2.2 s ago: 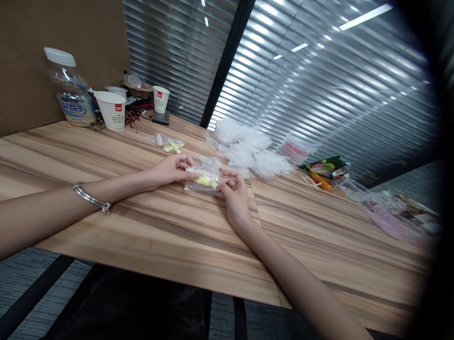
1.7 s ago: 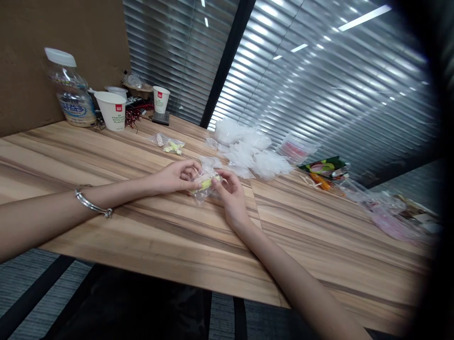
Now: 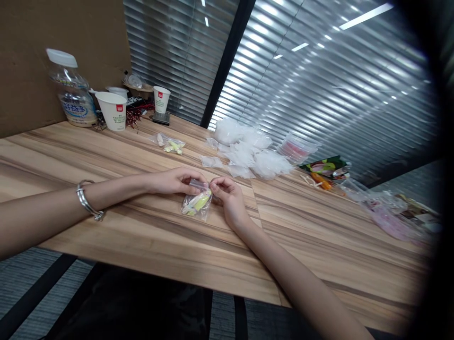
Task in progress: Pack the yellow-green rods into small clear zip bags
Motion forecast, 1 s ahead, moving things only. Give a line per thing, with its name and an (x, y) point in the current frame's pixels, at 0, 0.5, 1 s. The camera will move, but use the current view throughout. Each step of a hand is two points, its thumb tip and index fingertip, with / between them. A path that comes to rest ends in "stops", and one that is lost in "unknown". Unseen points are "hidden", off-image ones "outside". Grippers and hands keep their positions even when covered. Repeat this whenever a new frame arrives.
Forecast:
left hand: (201, 194)/(208, 190) (204, 189)/(212, 181) (204, 191)/(211, 186)

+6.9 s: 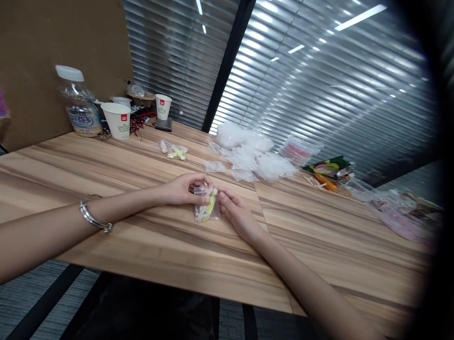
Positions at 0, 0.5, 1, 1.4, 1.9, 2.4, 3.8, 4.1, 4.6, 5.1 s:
small clear zip bag: (206, 205) (206, 206) (206, 206) (211, 203) (214, 205) stops
yellow-green rod: (210, 206) (210, 207) (210, 205) (214, 204) (218, 205) (222, 207) (219, 209) (220, 211) (217, 210) (188, 186)
cream-white rod: (202, 212) (202, 212) (201, 208) (207, 208) (210, 210) (216, 210) hidden hidden hidden (189, 168)
left hand: (210, 202)/(212, 190) (210, 203)/(207, 194) (213, 199)/(208, 197) (212, 203)/(219, 188) (212, 203)/(210, 193) (207, 202)/(214, 200) (208, 196)/(217, 193) (206, 201)/(214, 195) (208, 200)/(211, 196) (205, 171)/(199, 167)
right hand: (220, 193)/(211, 186) (218, 199)/(215, 192) (218, 199)/(215, 193) (222, 195)/(217, 189) (223, 194)/(219, 190) stops

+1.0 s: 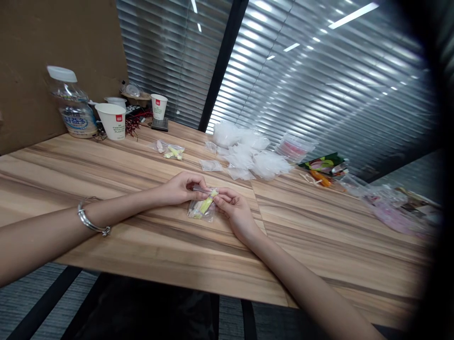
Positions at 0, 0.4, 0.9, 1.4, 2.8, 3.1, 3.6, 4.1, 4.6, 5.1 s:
small clear zip bag: (203, 205) (208, 202) (211, 205) (214, 207) stops
yellow-green rod: (206, 204) (211, 203) (215, 204) (219, 206) (216, 208) (217, 210) (214, 209) (185, 186) (190, 201) (187, 204)
cream-white rod: (198, 208) (204, 207) (207, 209) (213, 209) hidden hidden hidden (185, 168) hidden hidden
left hand: (209, 198)/(205, 196) (208, 203)/(216, 187) (209, 202)/(206, 193) (204, 201)/(211, 199) (205, 195)/(213, 192) (203, 201)/(211, 194) (204, 199)/(208, 196) (201, 171)/(195, 167) (206, 193)/(207, 193) (205, 194)/(203, 198)

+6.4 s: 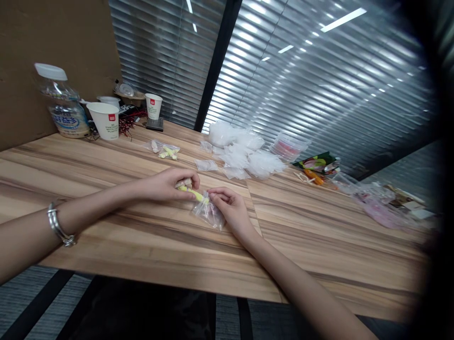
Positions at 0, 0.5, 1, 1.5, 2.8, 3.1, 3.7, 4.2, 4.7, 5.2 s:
small clear zip bag: (209, 210) (211, 208) (208, 205) (210, 200) (215, 199) (213, 198) (212, 204) stops
yellow-green rod: (193, 194) (199, 196) (199, 187) (205, 188) (216, 197) (213, 199) (213, 206) (212, 209) stops
cream-white rod: (185, 183) (188, 187) (174, 193) (176, 190) (188, 189) (189, 187) (189, 189) (188, 192) hidden hidden
left hand: (196, 197)/(197, 190) (204, 198)/(199, 193) (197, 173)/(196, 175) (198, 179)/(197, 179) (203, 202)/(204, 195) (204, 197)/(204, 196) (203, 199)/(205, 199) (200, 201)/(206, 203) (202, 194)/(204, 196) (202, 194)/(204, 200)
right hand: (211, 195)/(208, 193) (213, 194)/(210, 191) (206, 201)/(209, 182) (211, 198)/(215, 180) (214, 195)/(219, 179) (213, 195)/(216, 180) (216, 190)/(207, 187) (215, 191)/(202, 186) stops

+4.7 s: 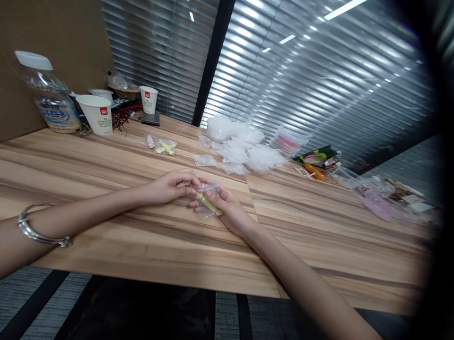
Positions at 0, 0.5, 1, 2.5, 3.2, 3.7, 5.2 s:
cream-white rod: hidden hidden hidden (193, 170) (203, 186) (203, 189) (203, 194)
left hand: (198, 190)/(201, 192) (199, 190)/(201, 197) (198, 187)/(203, 182) (191, 160)/(185, 153) (199, 172)/(197, 170) (200, 174)/(197, 175) (204, 182)/(200, 182)
right hand: (210, 191)/(199, 178) (208, 192)/(200, 179) (205, 202)/(200, 179) (217, 182)/(200, 184) (213, 184)/(194, 186) (211, 186)/(193, 189) (209, 187)/(189, 191)

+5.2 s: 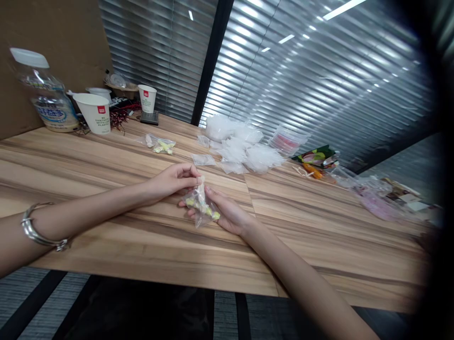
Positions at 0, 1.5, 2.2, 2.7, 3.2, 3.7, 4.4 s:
small clear zip bag: (202, 206) (205, 200) (207, 179) (202, 173) (200, 175) (200, 177) (199, 183)
yellow-green rod: (203, 209) (206, 202) (203, 181) (200, 174) (197, 174) (194, 174) (197, 181)
cream-white rod: (201, 194) (209, 198) (210, 178) (200, 177) (200, 181) stops
left hand: (203, 182)/(199, 182) (198, 216)/(217, 184) (199, 183)/(198, 180) (194, 174)/(192, 163) (196, 174)/(198, 170) (198, 177)/(200, 174) (202, 186)/(207, 177)
right hand: (207, 186)/(188, 190) (213, 181)/(197, 183) (223, 178)/(218, 174) (214, 187)/(207, 187) (205, 193)/(205, 191) (206, 193)/(209, 186) (203, 199)/(207, 179)

